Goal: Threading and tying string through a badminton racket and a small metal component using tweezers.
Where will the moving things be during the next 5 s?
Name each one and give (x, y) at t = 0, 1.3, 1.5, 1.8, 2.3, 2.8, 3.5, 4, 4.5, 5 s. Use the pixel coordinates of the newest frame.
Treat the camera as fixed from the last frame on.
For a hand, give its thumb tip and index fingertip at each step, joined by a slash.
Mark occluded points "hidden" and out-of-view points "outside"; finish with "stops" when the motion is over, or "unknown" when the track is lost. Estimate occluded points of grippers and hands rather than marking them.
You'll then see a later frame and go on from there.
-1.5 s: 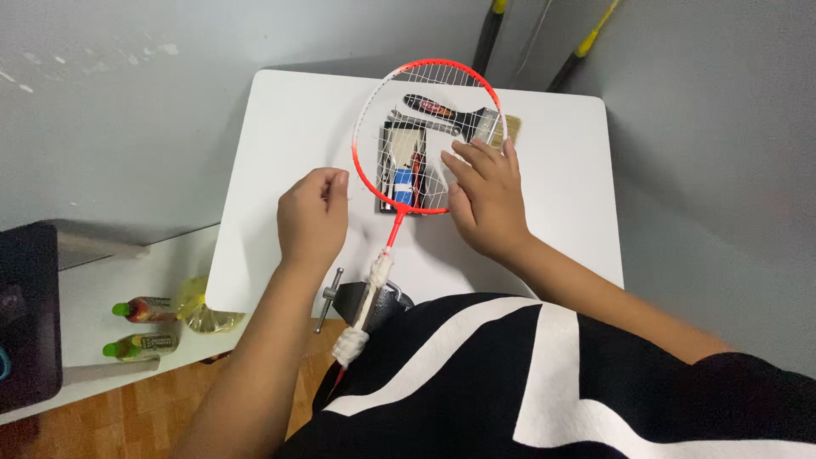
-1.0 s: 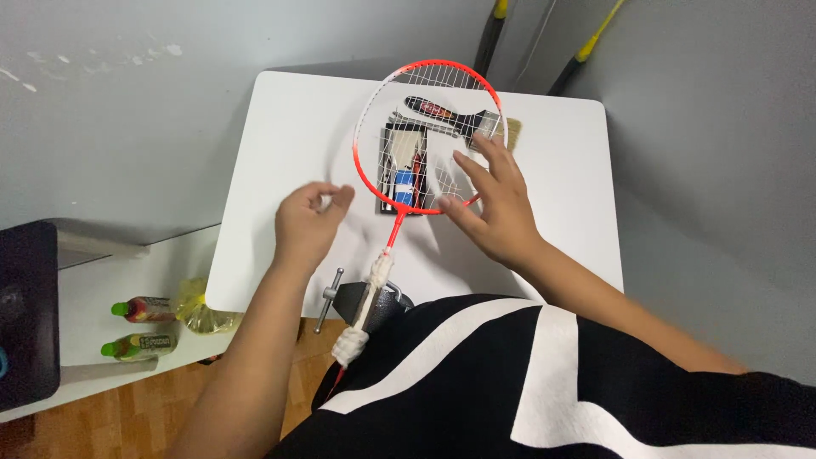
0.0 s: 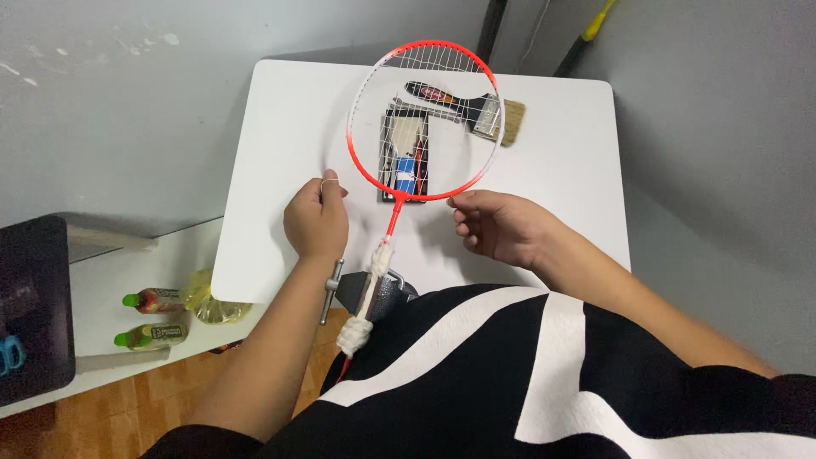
thin white racket string: (451, 198) (461, 196) (462, 196) (465, 191) (484, 190) (488, 191) (494, 199) (496, 193) (495, 197) (490, 191)
right hand: (458, 198)/(456, 205) (474, 189)/(459, 196) (476, 189)/(459, 197) (481, 185)/(467, 194) (496, 184)/(488, 192) (504, 170)/(496, 184) (502, 177)/(508, 187) (517, 165)/(517, 188) (516, 157)/(508, 188) (477, 188)/(476, 201)

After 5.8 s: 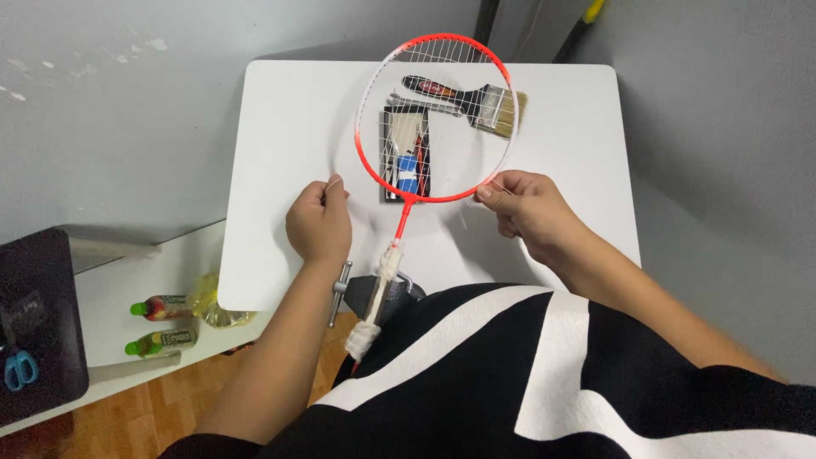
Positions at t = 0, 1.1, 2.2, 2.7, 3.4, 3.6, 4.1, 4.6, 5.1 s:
thin white racket string: (495, 187) (498, 188) (496, 188) (494, 185) (505, 189) (505, 189) (501, 187) (505, 187) (514, 202)
left hand: (335, 178)/(342, 197) (337, 180)/(343, 203) (304, 162)/(313, 179) (290, 148)/(303, 165) (308, 159)/(322, 178) (308, 160)/(321, 177) (321, 160)/(334, 176) (395, 158)/(381, 125) (488, 216)/(496, 211)
right hand: (479, 189)/(478, 200) (482, 193)/(482, 203) (483, 194)/(484, 202) (480, 188)/(477, 199) (489, 203)/(485, 203) (493, 200)/(484, 203) (509, 195)/(502, 201) (514, 192)/(509, 205) (532, 194)/(511, 192)

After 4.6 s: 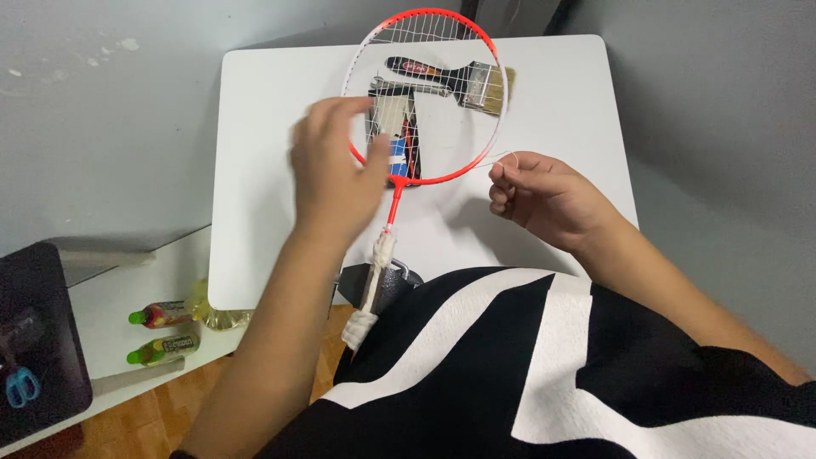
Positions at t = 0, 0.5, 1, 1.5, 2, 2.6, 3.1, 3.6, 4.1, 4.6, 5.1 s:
thin white racket string: (497, 161) (507, 176) (550, 171) (576, 167) (581, 142) (526, 144) (539, 140) (577, 167) (546, 188) (542, 179) (576, 210)
left hand: (383, 137)/(366, 103) (481, 191)/(489, 185) (513, 232)/(504, 229) (548, 257)/(585, 230) (575, 277)/(543, 285) (529, 174)/(539, 179) (434, 124)/(440, 110) (333, 124)/(343, 127) (316, 123)/(321, 133) (332, 134)/(324, 144) (296, 139)/(290, 134)
right hand: (506, 165)/(503, 179) (526, 165)/(504, 165) (575, 158)/(577, 172) (592, 107)/(598, 121) (579, 78)/(565, 66) (553, 138)/(517, 110) (553, 124)/(545, 125) (588, 121)/(570, 114) (536, 179)/(534, 196) (548, 171)/(557, 193) (551, 148)/(556, 174)

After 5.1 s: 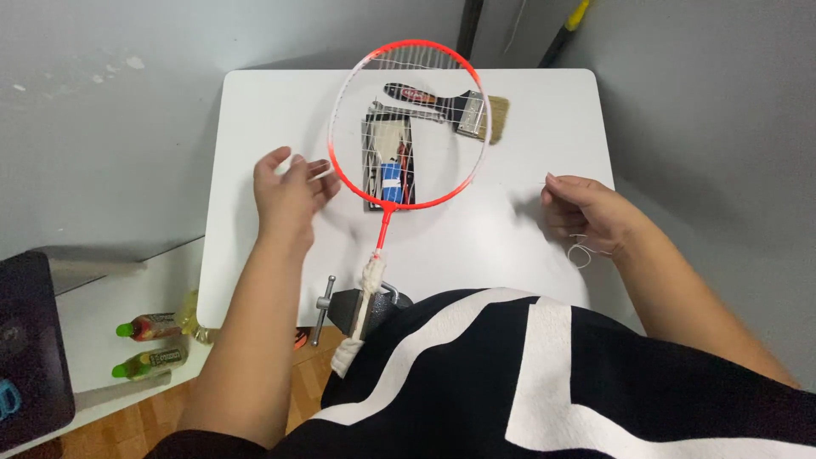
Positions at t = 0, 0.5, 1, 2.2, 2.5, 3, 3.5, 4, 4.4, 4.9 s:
thin white racket string: (571, 238) (573, 243) (569, 241) (565, 247) (567, 244) (570, 235) (559, 230) (550, 226) (538, 204) (535, 202)
left hand: (299, 160)/(293, 155) (302, 140)/(312, 141) (328, 166)/(327, 171) (317, 165)/(324, 162) (324, 164)/(322, 160) (316, 159)/(309, 160) (307, 157)/(322, 162) (313, 159)/(304, 162) (304, 153)/(304, 161) (318, 167)/(317, 184)
right hand: (547, 177)/(552, 202) (538, 184)/(543, 206) (542, 176)/(548, 197) (528, 185)/(527, 206) (530, 189)/(527, 208) (531, 189)/(528, 207) (528, 186)/(529, 205) (533, 189)/(535, 210) (538, 185)/(541, 206) (534, 186)/(538, 203)

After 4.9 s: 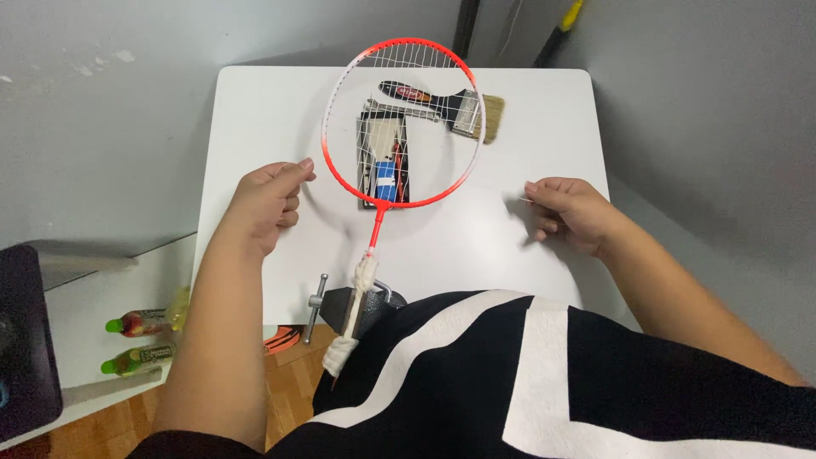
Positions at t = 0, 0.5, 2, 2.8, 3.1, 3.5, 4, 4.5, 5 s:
left hand: (309, 163)/(308, 179) (309, 157)/(313, 155) (300, 170)/(306, 169) (303, 172)/(309, 172) (274, 161)/(285, 164) (261, 154)/(266, 157) (211, 171)/(216, 162) (300, 155)/(310, 163) (309, 158)/(309, 150)

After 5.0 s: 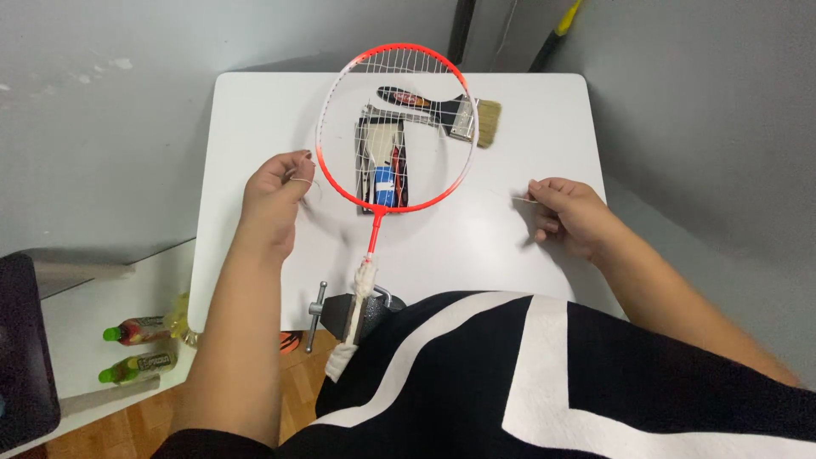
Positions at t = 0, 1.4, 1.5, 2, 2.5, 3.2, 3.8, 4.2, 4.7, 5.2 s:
thin white racket string: (523, 199) (198, 202) (187, 196) (166, 181) (469, 171) (508, 170) (531, 191) (539, 192) (535, 179) (521, 174)
left hand: (310, 166)/(310, 158) (186, 214)/(169, 222) (160, 210)/(153, 208) (32, 235)/(14, 220) (258, 170)/(246, 147) (317, 181)/(320, 186) (319, 180)/(320, 187) (316, 177)/(318, 183) (306, 176)/(310, 181) (309, 181)/(310, 183)
right hand: (531, 184)/(529, 199) (526, 188)/(530, 210) (525, 186)/(531, 208) (519, 178)/(508, 198) (478, 160)/(471, 172) (540, 147)/(534, 167) (574, 145)/(565, 161) (553, 158)/(570, 156) (545, 168)/(538, 177) (530, 171)/(558, 180)

